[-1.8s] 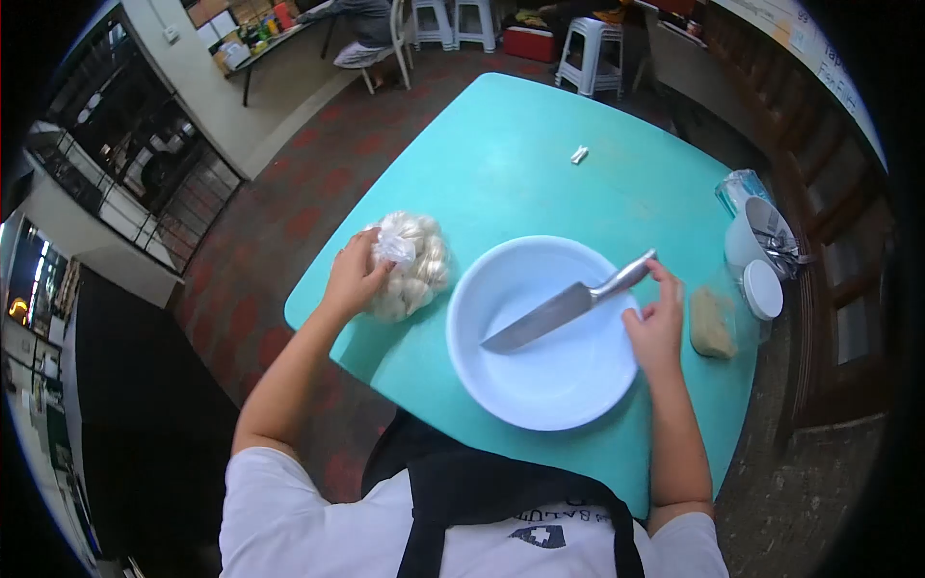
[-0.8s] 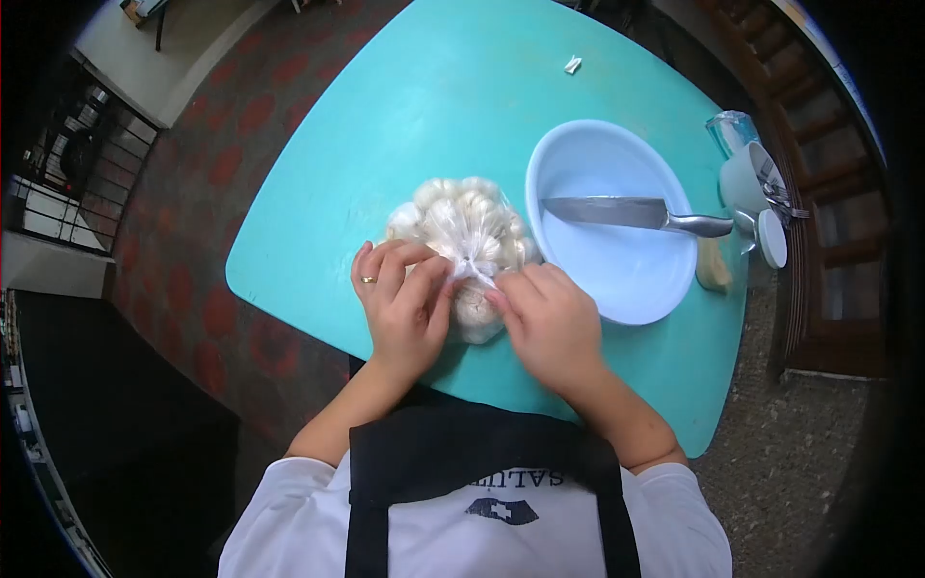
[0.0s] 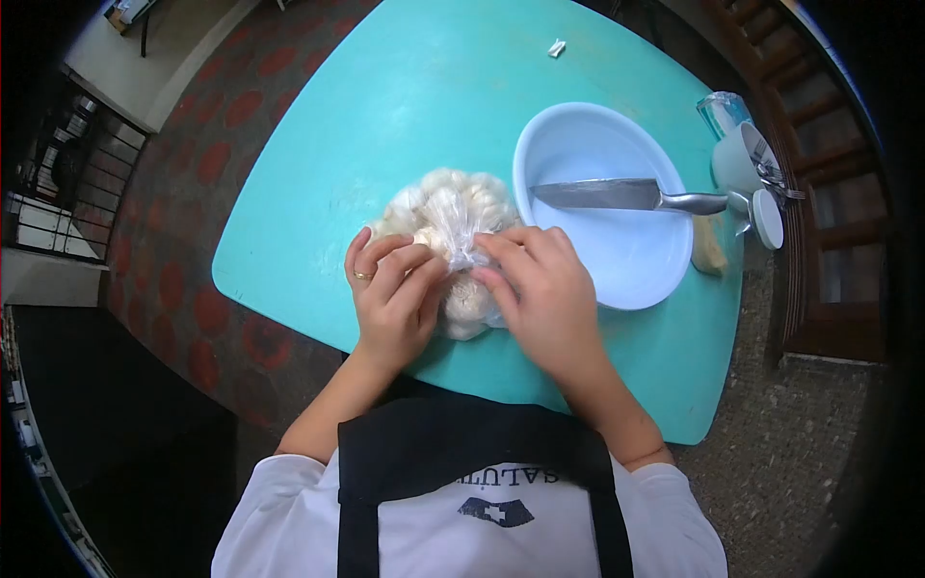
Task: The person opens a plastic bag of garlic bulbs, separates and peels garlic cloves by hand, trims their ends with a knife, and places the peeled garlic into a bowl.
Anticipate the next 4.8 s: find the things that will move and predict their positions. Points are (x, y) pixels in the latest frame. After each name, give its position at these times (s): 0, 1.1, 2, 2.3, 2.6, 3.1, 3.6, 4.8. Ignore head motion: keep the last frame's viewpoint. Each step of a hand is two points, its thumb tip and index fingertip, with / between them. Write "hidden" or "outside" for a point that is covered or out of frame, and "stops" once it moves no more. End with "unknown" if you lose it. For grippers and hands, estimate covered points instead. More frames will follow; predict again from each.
clear plastic bag of garlic: (451, 246) (436, 246) (426, 267) (416, 260) (415, 263) (417, 269) (430, 266) (537, 297)
light blue plastic basin: (603, 205) (603, 205) (603, 205) (603, 205) (603, 205) (603, 205) (600, 201) (595, 154)
white garlic bulb: hidden hidden (416, 271) (416, 271) (408, 269) (514, 231) (626, 266) (577, 342)
left hand: (444, 275)/(442, 265) (412, 266)/(407, 256) (378, 312)/(357, 308) (438, 380)/(417, 366) (397, 349)/(377, 317) (361, 369)/(361, 331) (454, 345)/(478, 320) (497, 352)/(502, 330)
right hand: (490, 269)/(495, 249) (473, 266)/(475, 251) (534, 275)/(535, 265) (472, 314)/(456, 297) (432, 298)/(432, 253) (524, 258)/(534, 194) (624, 278)/(633, 244) (577, 358)/(565, 320)

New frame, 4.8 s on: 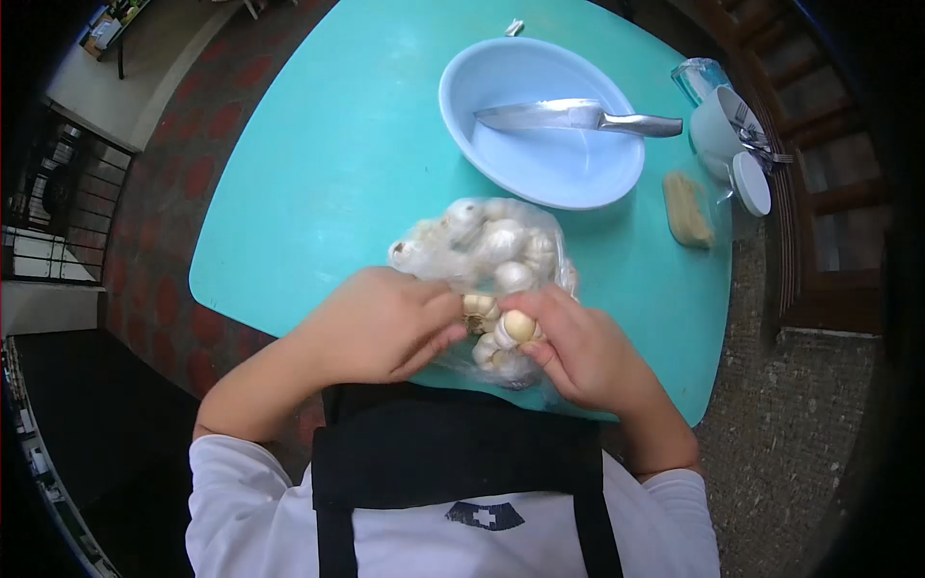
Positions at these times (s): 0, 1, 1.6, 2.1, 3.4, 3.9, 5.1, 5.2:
clear plastic bag of garlic: (488, 282) (503, 263) stops
white garlic bulb: (516, 328) (511, 296) (504, 295) (505, 299) (487, 292) (493, 307) (506, 287) (513, 291)
left hand: (441, 342)/(447, 319) (510, 323)/(516, 265) (507, 339)/(499, 269) (510, 338)/(504, 277) (505, 310)/(500, 284) (507, 310)/(501, 304) (508, 325)/(489, 255) (516, 334)/(497, 262)
right hand: (529, 345)/(512, 304) (515, 327)/(519, 269) (508, 319)/(514, 273) (518, 313)/(513, 267) (545, 283)/(547, 264) (506, 317)/(513, 293) (578, 289)/(570, 276) (556, 303)/(555, 284)

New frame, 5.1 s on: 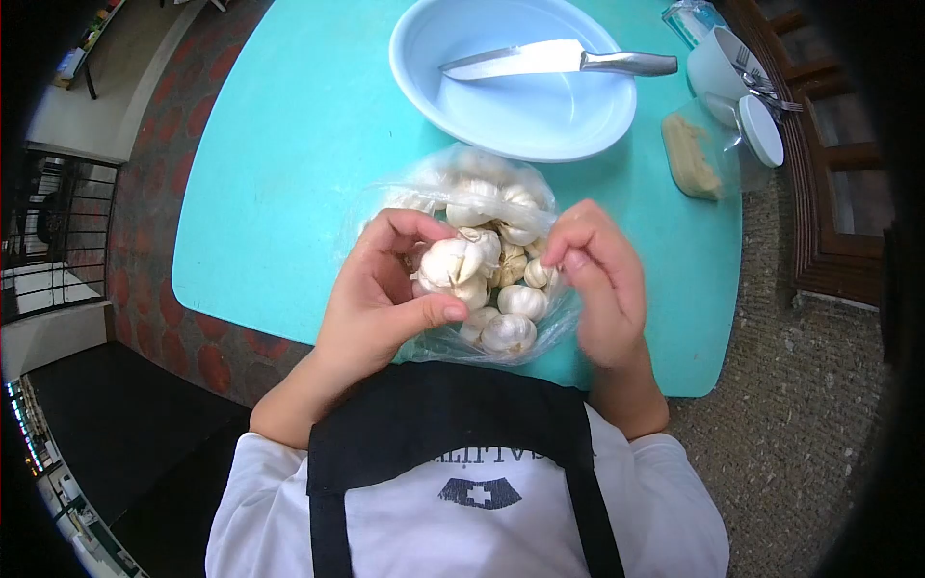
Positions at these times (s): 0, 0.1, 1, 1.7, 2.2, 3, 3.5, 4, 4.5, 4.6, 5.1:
white garlic bulb: (452, 270) (461, 275) (465, 285) (485, 272) (508, 250) (503, 213) (451, 196) (434, 216) (452, 205) (457, 210) (445, 217)
garlic clove: hidden hidden (557, 238) hidden hidden (566, 215) (596, 194) (555, 209) (513, 253) (510, 258) (487, 229)
garlic clove: hidden hidden (558, 258) hidden hidden (568, 242) (607, 229) (572, 248) (545, 277) (550, 283) (556, 295)
left hand: (470, 310)/(444, 228) (481, 320)/(455, 234) (462, 303)/(481, 250) (469, 269)/(481, 231) (499, 260)/(501, 213) (479, 210)/(494, 168) (432, 172)/(469, 153) (449, 207)/(479, 194) (489, 263)/(521, 231) (472, 251)/(521, 241) (462, 237)/(494, 209)
right hand: (557, 260)/(546, 245) (529, 278)/(529, 255) (573, 242)/(528, 209) (473, 291)/(490, 253) (510, 256)/(515, 234) (589, 195)/(557, 200) (617, 172)/(581, 180) (569, 180)/(519, 201) (498, 306)/(477, 214) (500, 311)/(478, 209) (528, 307)/(503, 205)

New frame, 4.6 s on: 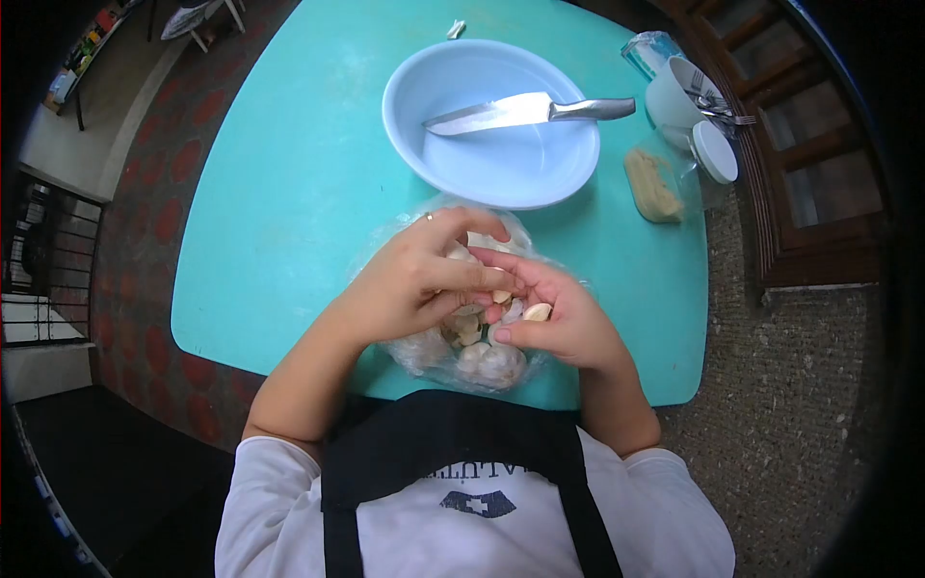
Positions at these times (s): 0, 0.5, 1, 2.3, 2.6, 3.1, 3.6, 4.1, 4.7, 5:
white garlic bulb: (455, 257) (446, 264) (429, 272) hidden hidden hidden hidden hidden hidden hidden
garlic clove: (502, 295) (481, 272) (469, 281) (468, 284) (448, 282) (414, 280) (408, 310) (425, 313) (449, 317) (451, 323)
garlic clove: (536, 312) (542, 323) (547, 321) (524, 296) (498, 324) (405, 303) (401, 296) hidden hidden hidden
left hand: (469, 292)/(510, 280) (461, 280)/(487, 255) (456, 297)/(476, 270) (487, 286)/(509, 260) (490, 299)/(509, 272) (405, 273)/(420, 253) (421, 329)/(424, 299) (383, 365)/(397, 300) (457, 332)/(462, 302) (454, 326)/(465, 302)
right hand: (497, 339)/(471, 256) (519, 335)/(492, 251) (534, 327)/(493, 273) (548, 311)/(520, 266) (538, 319)/(495, 285) (545, 308)/(524, 279) (532, 318)/(507, 297) (537, 295)/(518, 279) (577, 179)/(556, 150) (556, 111)/(531, 83)

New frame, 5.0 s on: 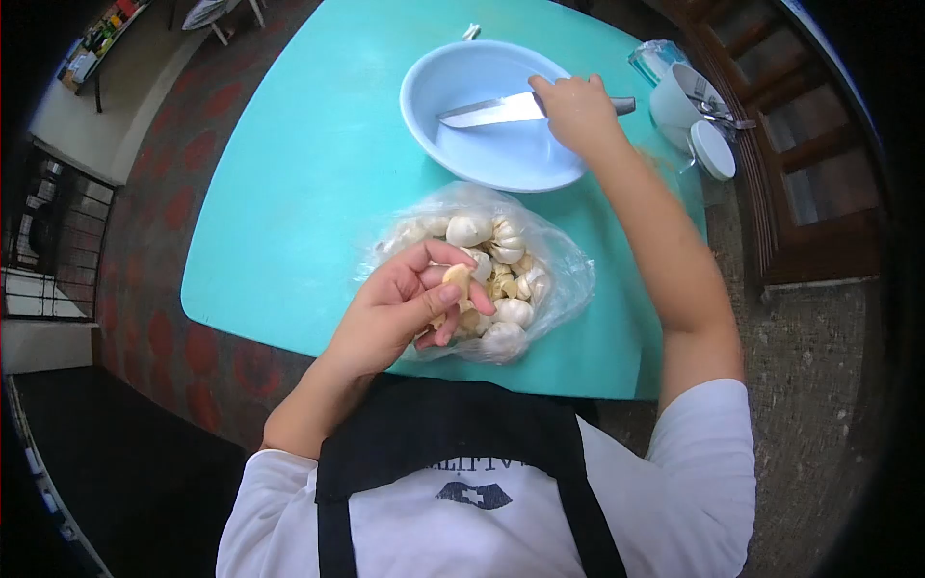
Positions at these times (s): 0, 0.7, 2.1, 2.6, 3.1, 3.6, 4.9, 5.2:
steel kitchen knife: (532, 107) (483, 265) (439, 304) (440, 299) (452, 272) (470, 227) (509, 209) (468, 249)
garlic clove: (455, 279) (426, 283) (461, 275) (466, 278) (466, 267) stops
left hand: (458, 280)/(469, 262) (452, 285)/(454, 254) (459, 274)/(456, 271) (458, 272)/(453, 273) (453, 276)/(458, 279) (455, 247)/(466, 239) (449, 273)/(470, 244) (448, 256)/(461, 227)
right hand: (561, 107)/(539, 81) (523, 313)/(520, 226) (480, 345)/(476, 260) (479, 341)/(474, 256) (505, 317)/(485, 257) (517, 297)/(490, 253) (536, 267)/(519, 217) (516, 309)/(511, 229)

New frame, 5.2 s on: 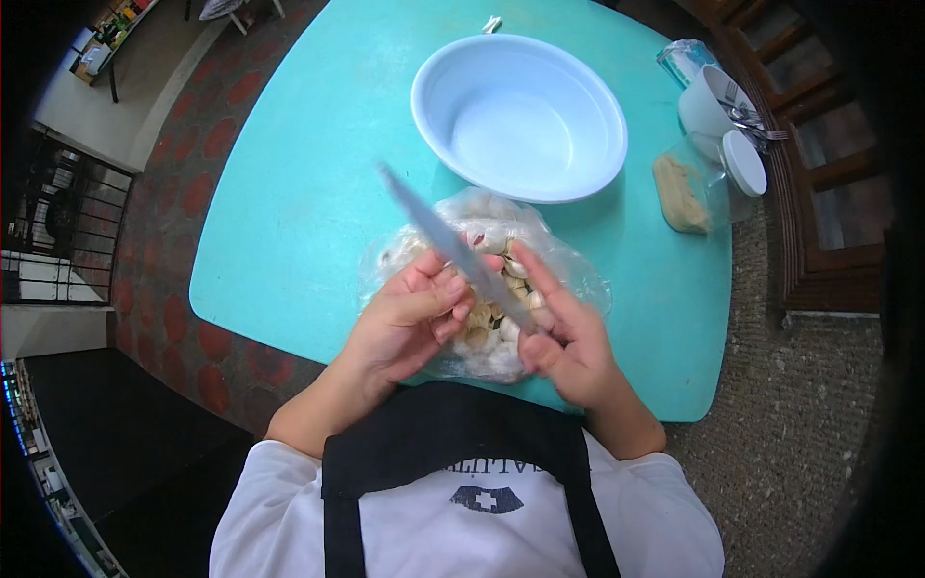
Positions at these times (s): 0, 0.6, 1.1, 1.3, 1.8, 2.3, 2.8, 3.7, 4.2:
steel kitchen knife: (477, 270) (458, 310) (459, 303) (463, 297) (487, 255) (524, 239) (522, 231) (456, 319) (462, 292)
garlic clove: (473, 282) (484, 276) (485, 272) (485, 272) (482, 280) (480, 284) (485, 284) (482, 283) (497, 284)
left hand: (455, 277)/(471, 243) (467, 266)/(488, 255) (462, 268)/(487, 261) (472, 274)/(496, 262) (479, 289)/(499, 259) (470, 294)/(479, 267) (476, 293)/(476, 272) (474, 293)/(463, 278) (470, 313)/(472, 279)
right hand: (524, 340)/(525, 249) (499, 367)/(509, 263) (498, 359)/(508, 263) (507, 354)/(509, 265) (538, 323)/(497, 283) (575, 296)/(525, 322) (549, 301)/(524, 251) (501, 369)/(505, 258) (502, 351)/(504, 255)

